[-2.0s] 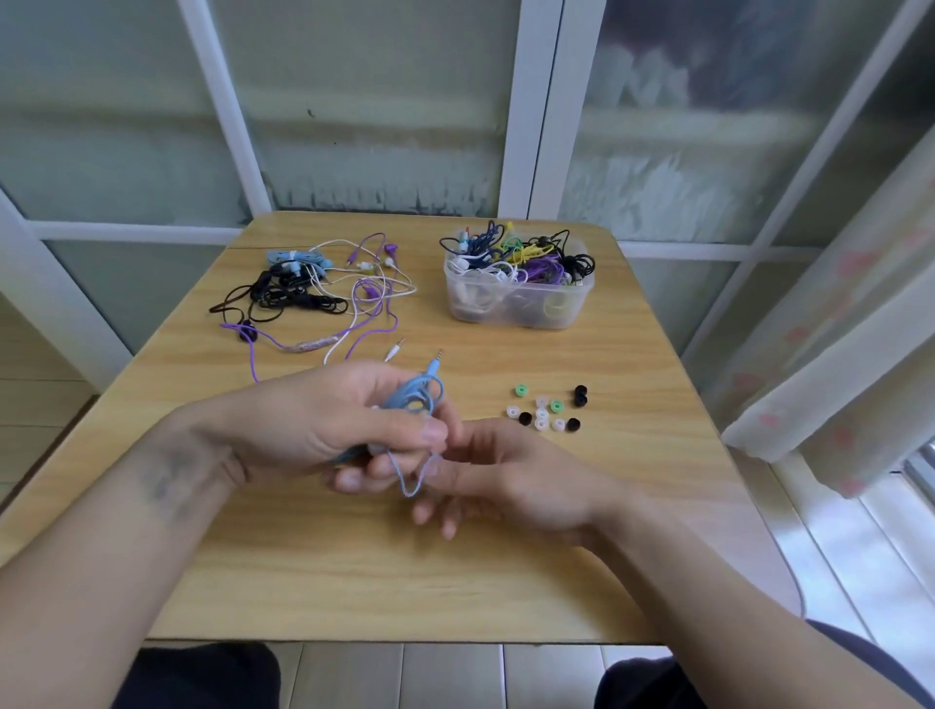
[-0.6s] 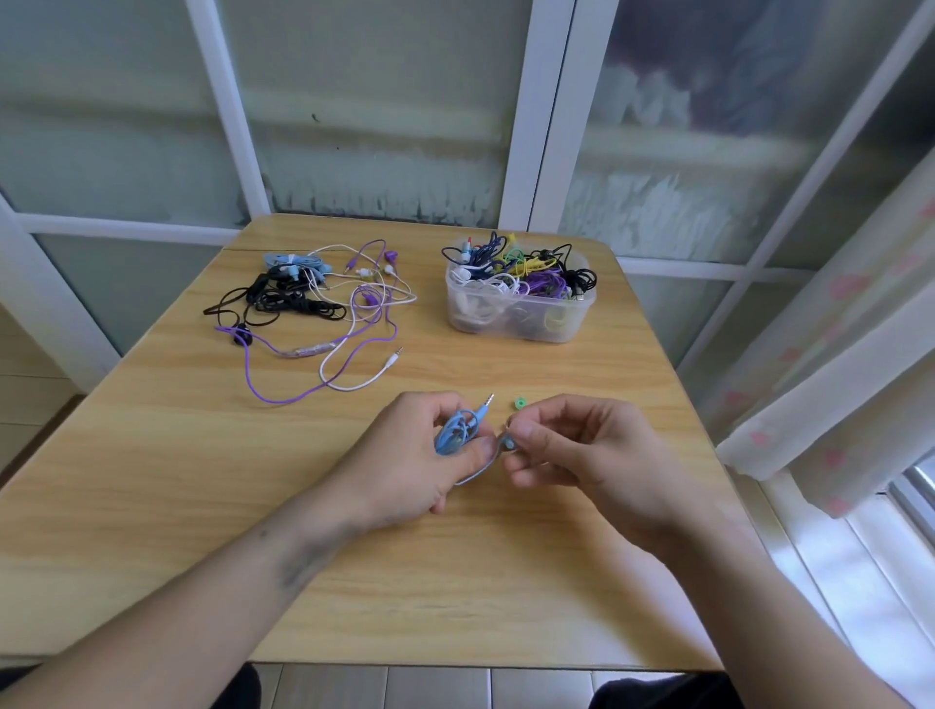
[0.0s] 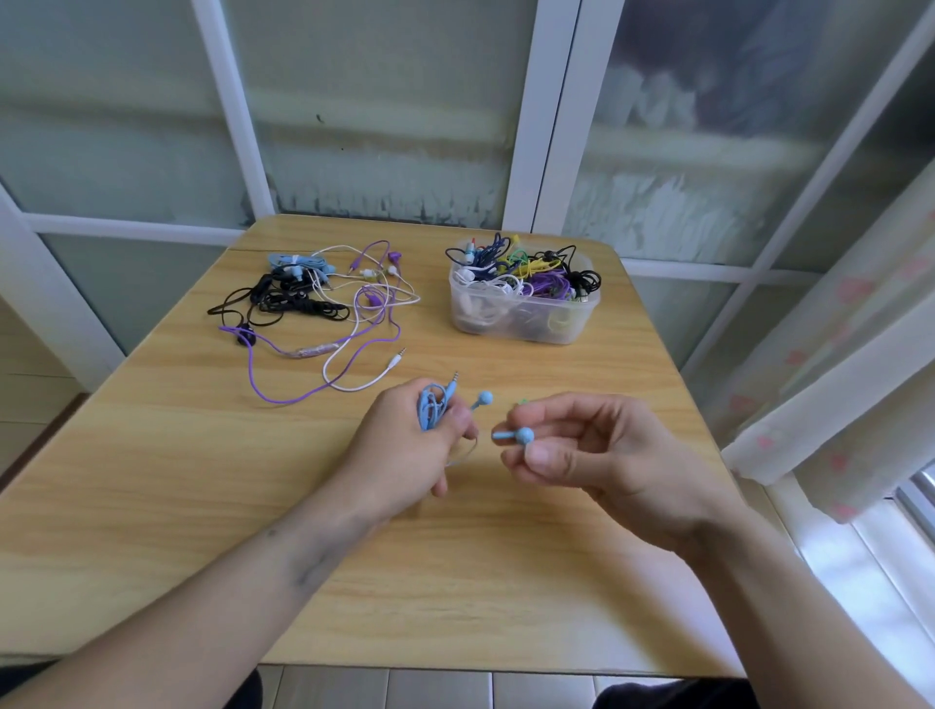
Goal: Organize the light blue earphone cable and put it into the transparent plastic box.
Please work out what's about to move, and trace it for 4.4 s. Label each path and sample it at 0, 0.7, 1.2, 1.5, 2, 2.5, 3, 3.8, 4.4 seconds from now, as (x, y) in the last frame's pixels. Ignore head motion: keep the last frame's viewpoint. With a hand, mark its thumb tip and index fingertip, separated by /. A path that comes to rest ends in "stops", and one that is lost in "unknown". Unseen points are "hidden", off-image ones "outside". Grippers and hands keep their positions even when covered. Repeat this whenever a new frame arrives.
light blue earphones with clear tips: (434, 408) (459, 457) (443, 454) (442, 450) (445, 435) (463, 442) (483, 471) (458, 415) (461, 422)
translucent ear tip: hidden hidden hidden hidden (547, 459) (544, 437) (542, 434) (538, 427) (534, 440)
left hand: (461, 405)/(460, 419) (517, 438)/(530, 447) (497, 420)/(511, 446) (496, 401)/(520, 404) (490, 421)/(508, 423) (508, 449)/(529, 445) (517, 490)/(497, 504) (521, 416)/(517, 420) (517, 423)/(513, 424)
right hand: (534, 456)/(518, 429) (525, 405)/(510, 390) (518, 412)/(507, 408) (519, 412)/(505, 402) (567, 427)/(565, 428) (557, 433)/(557, 438) (528, 472)/(521, 465) (542, 441)/(543, 425) (549, 444)/(534, 429)

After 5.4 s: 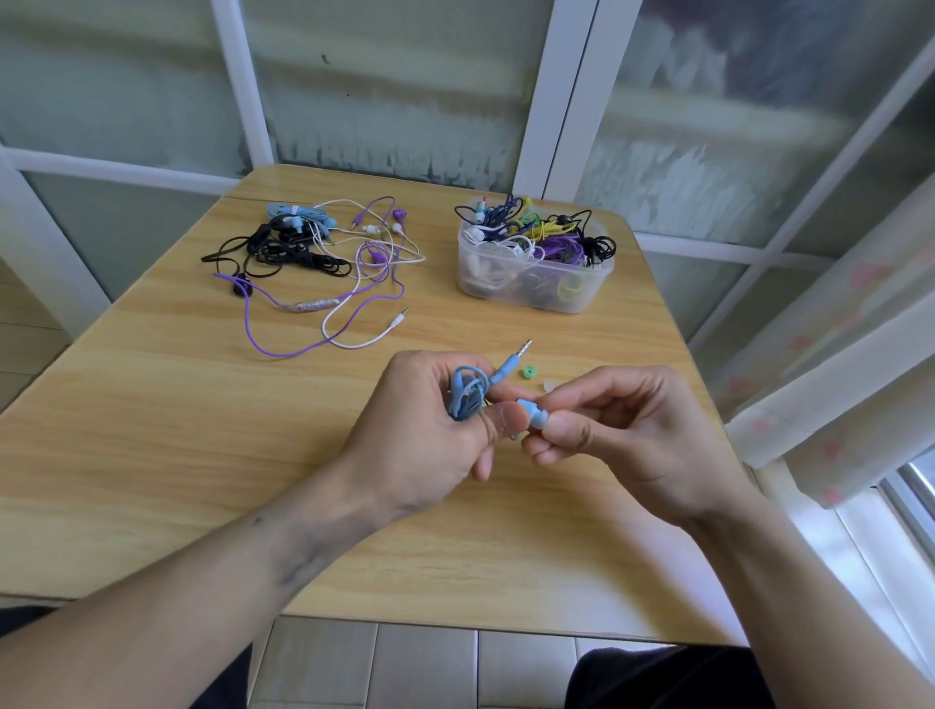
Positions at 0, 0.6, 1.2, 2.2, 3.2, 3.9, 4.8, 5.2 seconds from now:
light blue earphones with clear tips: (467, 392) (467, 402) (453, 387) (453, 375) (447, 415) (464, 405) (455, 388) (463, 377)
translucent ear tip: (542, 420) (537, 424) (518, 394) (523, 371) (498, 372) (493, 383) (487, 375) (498, 368)
translucent ear tip: hidden hidden hidden hidden (552, 387) (552, 387) (541, 379) (534, 374)
left hand: (529, 404)/(527, 408) (521, 411)/(518, 411) (503, 385)/(495, 393) (516, 366)/(510, 370) (496, 371)/(513, 378) (518, 393)/(521, 389) (511, 392)/(514, 376) (521, 386)/(522, 368)
right hand: (550, 426)/(539, 415) (540, 430)/(537, 419) (518, 403)/(522, 397) (525, 390)/(530, 359) (585, 405)/(581, 396) (568, 415)/(556, 406) (560, 359)/(557, 362) (544, 388)/(541, 370)

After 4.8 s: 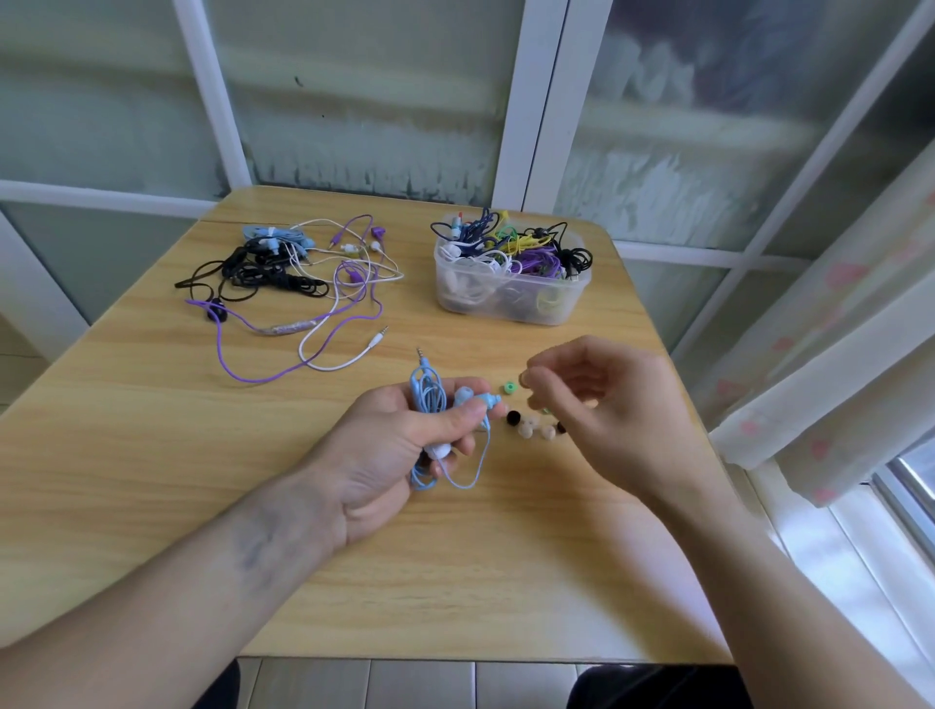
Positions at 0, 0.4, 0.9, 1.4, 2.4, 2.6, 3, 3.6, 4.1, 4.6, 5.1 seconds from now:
light blue earphones with clear tips: (431, 409) (437, 399) (433, 396) (437, 403) (442, 410) (441, 408) (434, 403) (455, 408) (450, 401) (450, 404) (446, 375)
translucent ear tip: (517, 396) (509, 393) (501, 397) (498, 417) (491, 421) (490, 415) (489, 404) (508, 420) (510, 420) (497, 414) (493, 374)
left hand: (488, 411)/(491, 394) (495, 406)/(498, 387) (484, 397)/(486, 386) (483, 406)/(491, 399) (473, 416)/(487, 413) (476, 414)/(486, 408) (478, 404)/(479, 388) (488, 419)/(502, 403) (493, 415)/(498, 402) (482, 417)/(487, 400) (483, 379)/(486, 368)
right hand: (538, 374)/(534, 378) (518, 408)/(516, 388) (511, 417)/(510, 398) (510, 433)/(502, 417) (495, 435)/(498, 419) (491, 418)/(507, 416) (497, 407)/(497, 394) (510, 437)/(508, 424) (517, 421)/(507, 418) (499, 426)/(483, 425) (504, 376)/(499, 370)

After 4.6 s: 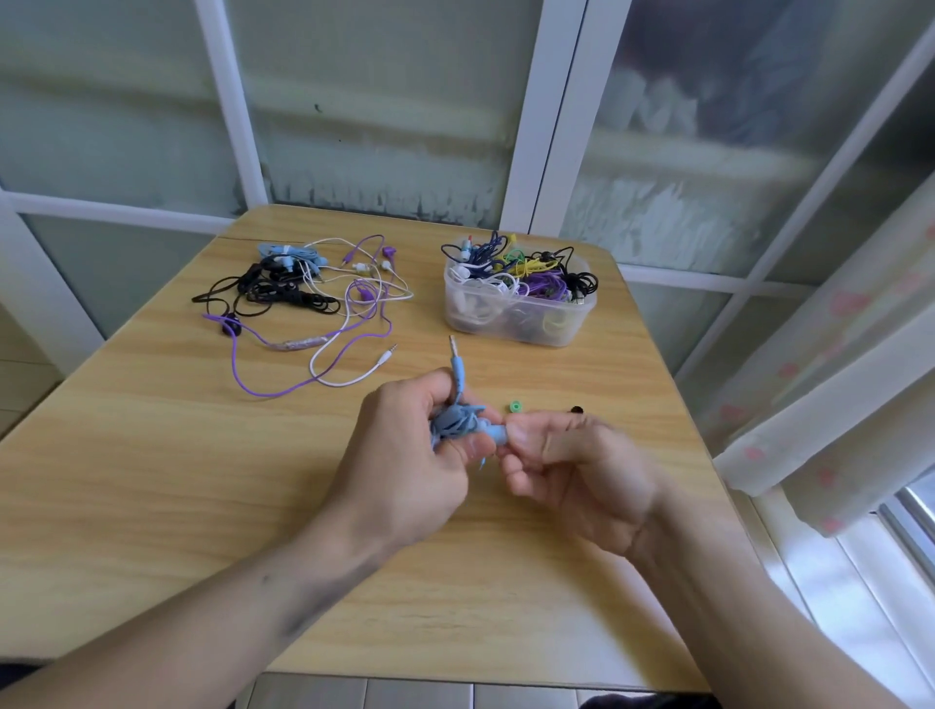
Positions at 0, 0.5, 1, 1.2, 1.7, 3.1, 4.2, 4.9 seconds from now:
light blue earphones with clear tips: (457, 422) (455, 393) (465, 380) (474, 361) (495, 316) (521, 258) stops
light blue earphones with white tie: (292, 257) (292, 257) (292, 257) (292, 257) (292, 257) (292, 257) (282, 252) (331, 179)
white earphones: (349, 298) (349, 298) (349, 298) (349, 298) (349, 298) (349, 298) (340, 323) (322, 290)
translucent ear tip: (504, 434) (500, 394) hidden hidden hidden hidden hidden hidden
left hand: (489, 436)/(494, 419) (490, 399)/(494, 388) (496, 393)/(494, 379) (509, 377)/(507, 366) (532, 295)/(542, 292) (508, 215)/(513, 223) (320, 316)/(318, 334) (286, 235)/(268, 234)
right hand: (506, 445)/(490, 445) (511, 397)/(506, 391) (503, 402)/(499, 383) (509, 382)/(500, 359) (559, 313)/(575, 258) (575, 319)/(581, 286) (320, 237)/(299, 227) (326, 199)/(335, 201)

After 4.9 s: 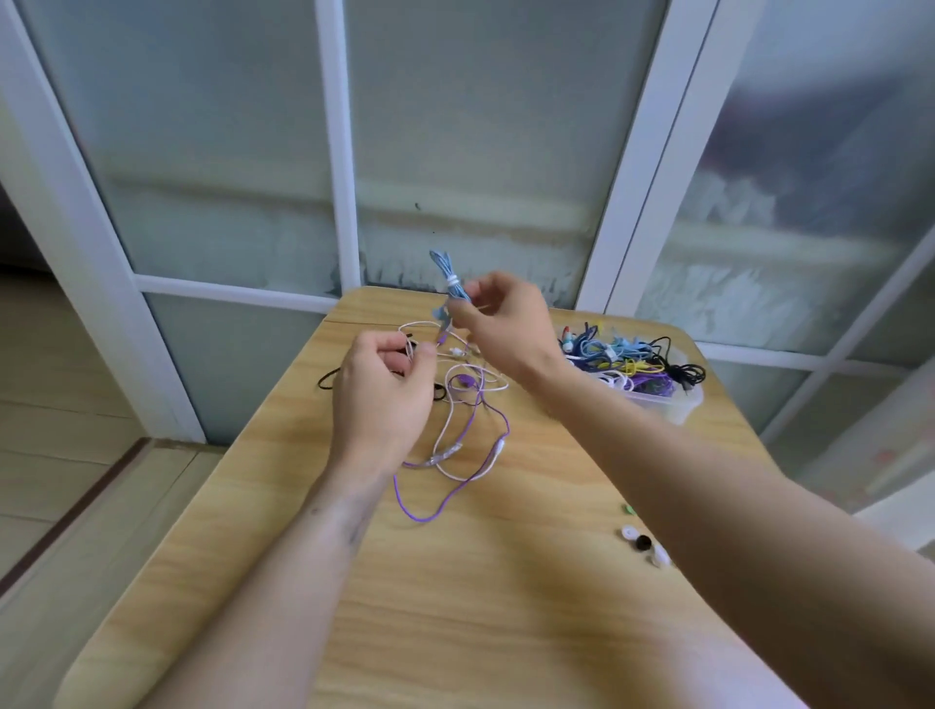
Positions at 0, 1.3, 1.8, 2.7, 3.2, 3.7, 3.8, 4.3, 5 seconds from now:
light blue earphones with white tie: (451, 282) (599, 541) (616, 564) (608, 570) (592, 566) (618, 561) (617, 559) (618, 565) (636, 591)
white earphones: (449, 387) (471, 393) stops
white ear tip: (628, 534) (628, 534) (628, 534) (628, 534) (632, 514) (650, 499) (647, 499) (638, 505) (673, 547)
left hand: (428, 342)/(408, 338) (632, 534)/(628, 507) (629, 518)/(633, 510) (636, 518)/(633, 531) (608, 510)/(610, 522) (646, 512)/(640, 501) (644, 509)/(636, 491) (642, 514)/(626, 505) (673, 549)/(660, 537)
right hand: (453, 303)/(461, 304) (647, 534)/(642, 514) (644, 524)/(644, 520) (664, 516)/(654, 511) (643, 518)/(646, 521) (660, 515)/(660, 497) (662, 522)/(657, 502) (650, 519)/(650, 513) (686, 567)/(674, 550)

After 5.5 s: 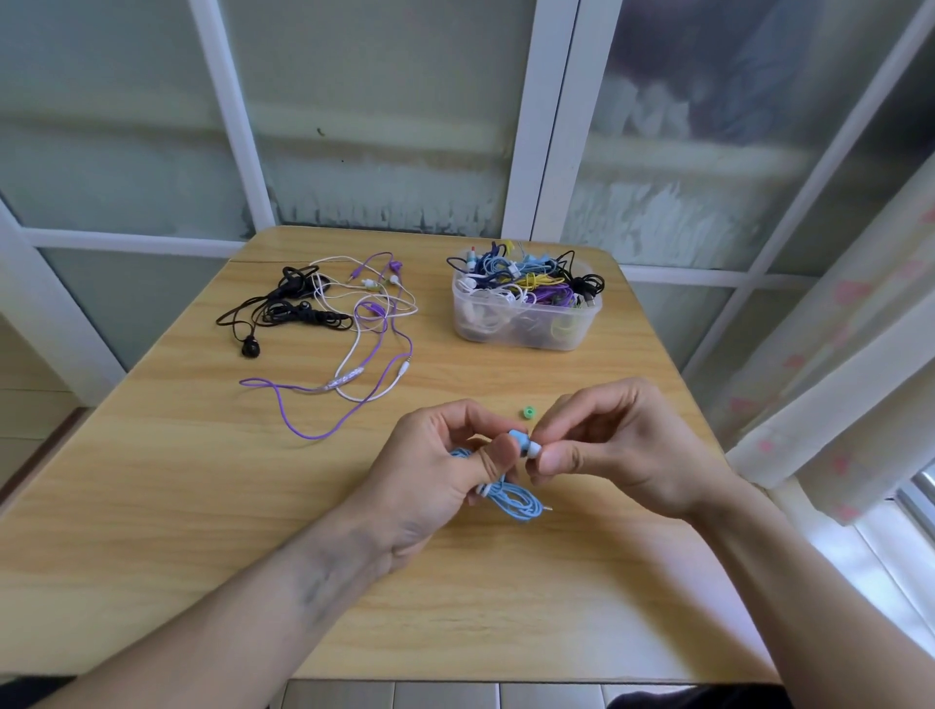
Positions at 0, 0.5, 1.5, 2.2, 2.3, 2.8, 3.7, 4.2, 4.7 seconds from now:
light blue earphones with white tie: (501, 490) (494, 485) (499, 469) (496, 478) (494, 481) (491, 465) (501, 452) (496, 454) (501, 472)
white ear tip: (533, 449) (529, 445) (515, 412) (505, 422) (503, 424) (496, 415) (498, 399) (494, 402) (512, 417)
white ear tip: hidden hidden hidden hidden hidden (566, 455) (534, 417) (527, 418) (534, 434)
left hand: (528, 446)/(530, 444) (526, 445)/(520, 439) (511, 419)/(502, 414) (511, 427)/(507, 426) (510, 429)/(503, 429) (493, 415)/(498, 414) (517, 427)/(504, 392) (516, 428)/(498, 391) (522, 444)/(520, 411)
right hand: (538, 461)/(536, 447) (533, 459)/(532, 444) (524, 427)/(519, 404) (513, 430)/(507, 419) (512, 430)/(503, 419) (561, 457)/(561, 439) (543, 442)/(541, 419) (542, 429)/(530, 415) (542, 452)/(533, 434)

